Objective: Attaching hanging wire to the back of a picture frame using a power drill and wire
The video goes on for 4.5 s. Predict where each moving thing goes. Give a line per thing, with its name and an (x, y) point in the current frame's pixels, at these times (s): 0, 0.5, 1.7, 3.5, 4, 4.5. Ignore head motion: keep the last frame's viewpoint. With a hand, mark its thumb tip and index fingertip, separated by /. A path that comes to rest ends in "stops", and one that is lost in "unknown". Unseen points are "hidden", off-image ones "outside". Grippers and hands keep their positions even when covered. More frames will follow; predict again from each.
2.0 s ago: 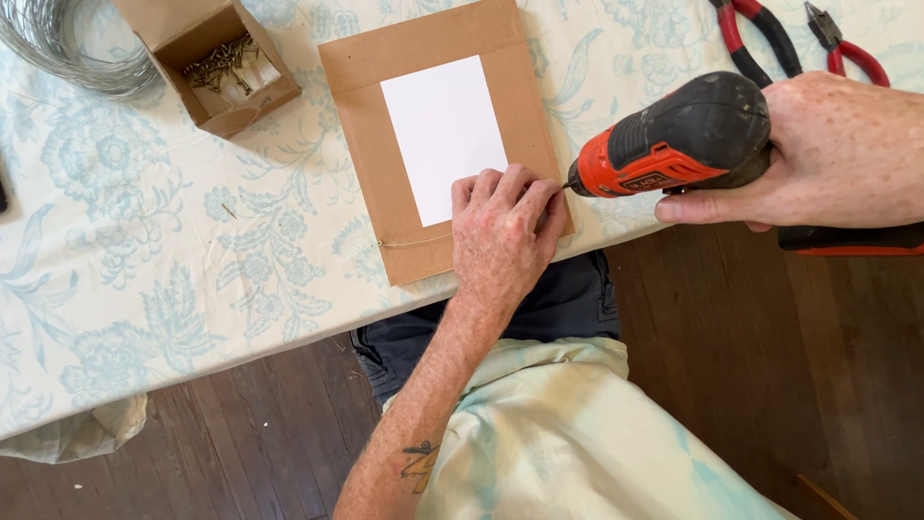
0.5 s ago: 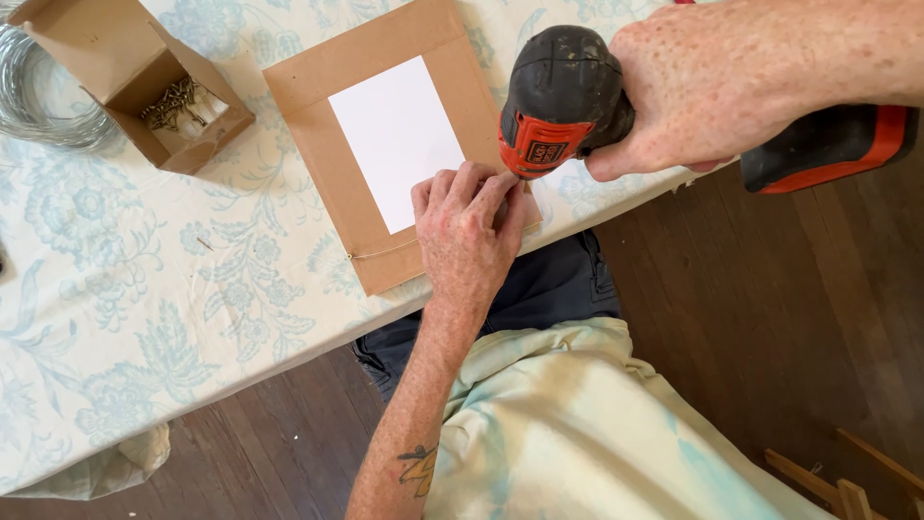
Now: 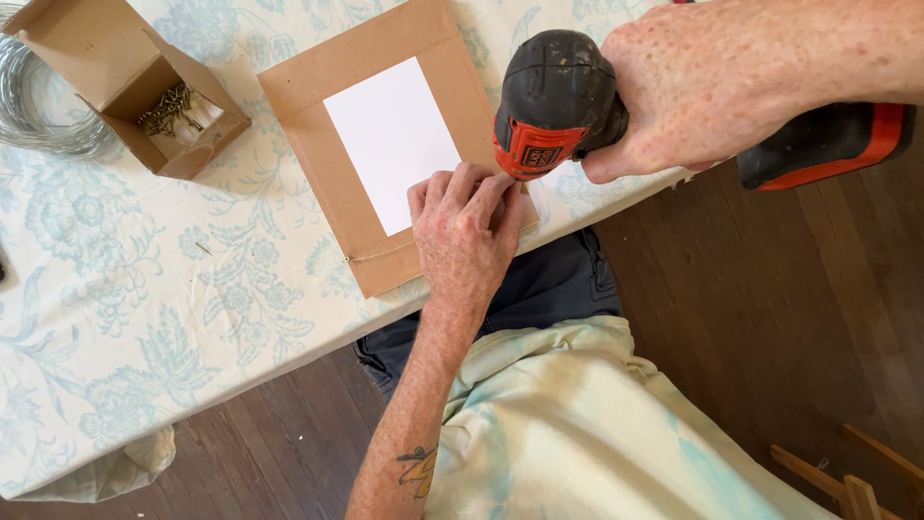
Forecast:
red and black cordless drill: (559, 104) (555, 109) (558, 102) hidden hidden (495, 97)
left hand: (510, 183)/(510, 184) (506, 183)/(508, 186) (533, 217)/(513, 185) (531, 217)/(512, 187) (538, 214)/(509, 196) (368, 272)/(296, 255)

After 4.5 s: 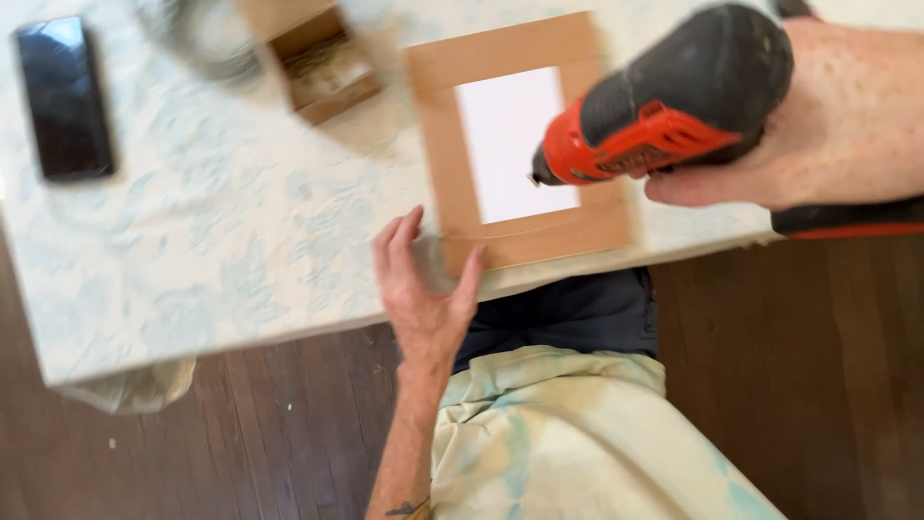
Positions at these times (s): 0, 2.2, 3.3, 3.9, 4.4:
red and black cordless drill: (679, 108) hidden outside (768, 22) outside
left hand: (481, 244)/(425, 210) (451, 247)/(374, 205) (471, 269)/(461, 228) (472, 265)/(455, 234) (465, 275)/(453, 232)

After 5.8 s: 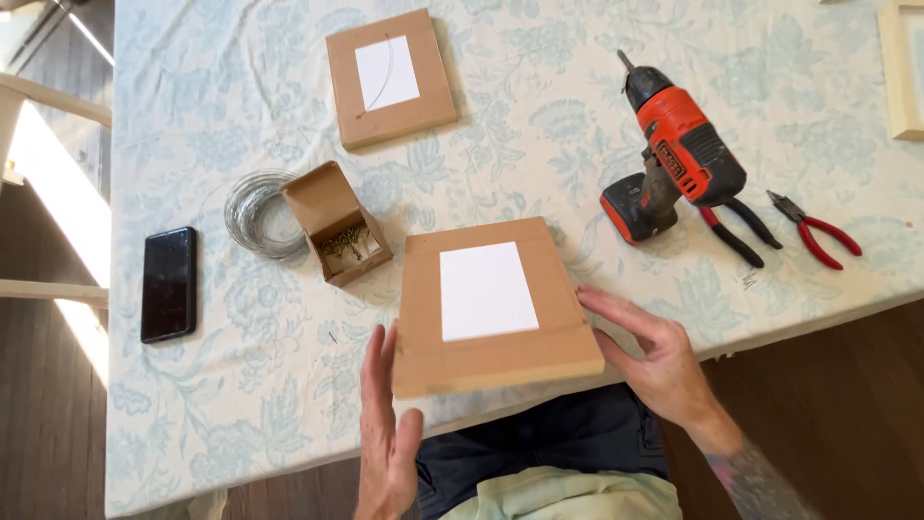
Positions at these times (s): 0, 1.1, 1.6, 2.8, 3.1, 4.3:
wooden frame with cat drawings: (491, 303) outside (742, 33) (732, 47) stops
wooden frame with rainbow print: (390, 77) (390, 77) (390, 77) (390, 77) (390, 77) (373, 48)
left hand: (415, 403)/(379, 328) outside (381, 168)/(398, 147) (361, 115)/(364, 115) (363, 115)/(357, 113) (287, 60)/(288, 73)
right hand: (598, 335)/(582, 294) outside (847, 21)/(835, 19) unknown

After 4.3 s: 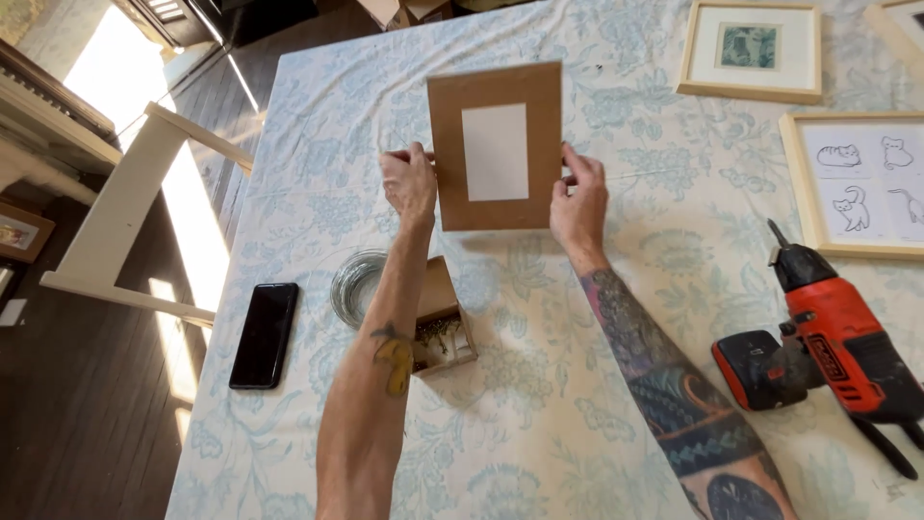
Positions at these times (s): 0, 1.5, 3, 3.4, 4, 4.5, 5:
red and black cordless drill: (833, 347) (833, 347) (833, 347) (833, 347) (833, 347) (833, 347) (892, 418)
wooden frame with rainbow print: (495, 149) (612, 437) (527, 339) (607, 373) (603, 441) (597, 430) (597, 430)
short curved piece of hanging wire: hidden (374, 438) hidden hidden (448, 424) (450, 442) (453, 459)
left hand: (413, 148)/(411, 158) (453, 458)/(452, 460) (269, 433)/(282, 331) (450, 419)/(455, 400) (509, 479)/(517, 475) outside outside/(517, 494)
right hand: (562, 185)/(567, 148) (737, 496)/(741, 423) (888, 397)/(861, 368) (748, 484)/(746, 406) (706, 516)/(681, 468) (806, 425)/(854, 389) (815, 437)/(819, 434)

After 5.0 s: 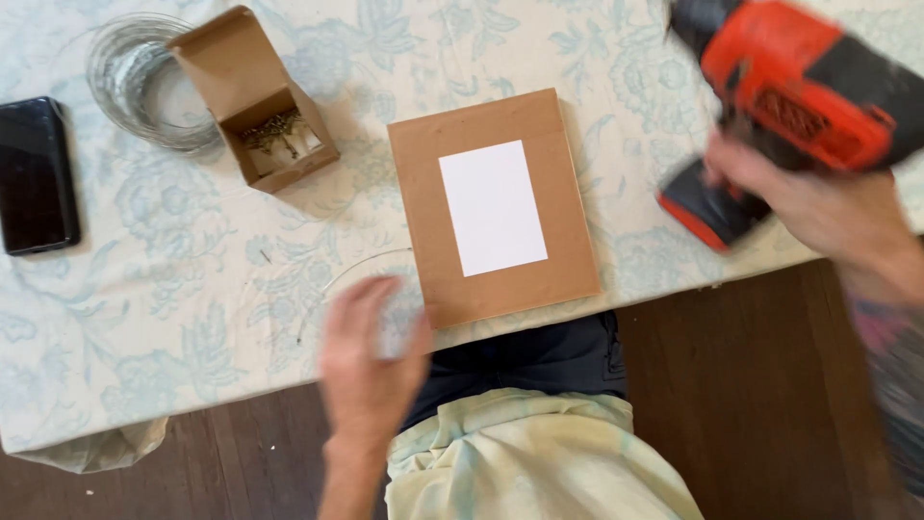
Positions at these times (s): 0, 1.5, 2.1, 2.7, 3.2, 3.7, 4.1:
red and black cordless drill: (791, 101) (721, 256) (656, 215) (660, 233) (659, 221) stops
left hand: (421, 309)/(397, 282) (592, 253)/(544, 238) (676, 249)/(659, 170) (649, 244)/(644, 211) (578, 251)/(603, 225) (574, 248)/(597, 225) (582, 249)/(603, 225)
right hand: (708, 149)/(712, 146) (707, 305)/(702, 260) (677, 250)/(699, 249) (656, 263)/(713, 249) (739, 264)/(741, 231) unknown

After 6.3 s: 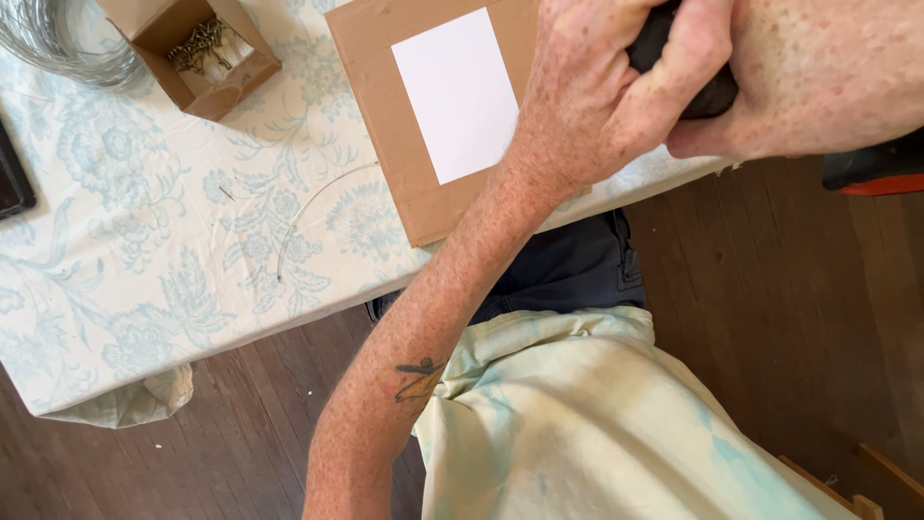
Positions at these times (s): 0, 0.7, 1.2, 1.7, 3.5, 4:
red and black cordless drill: (686, 65) (692, 6) (432, 107) (424, 136) (431, 131) (434, 137)
right hand: (662, 130)/(677, 99) (683, 115)/(678, 91) (466, 187)/(434, 169) (449, 184)/(430, 175) (443, 190)/(493, 172) (446, 190)/(480, 166)

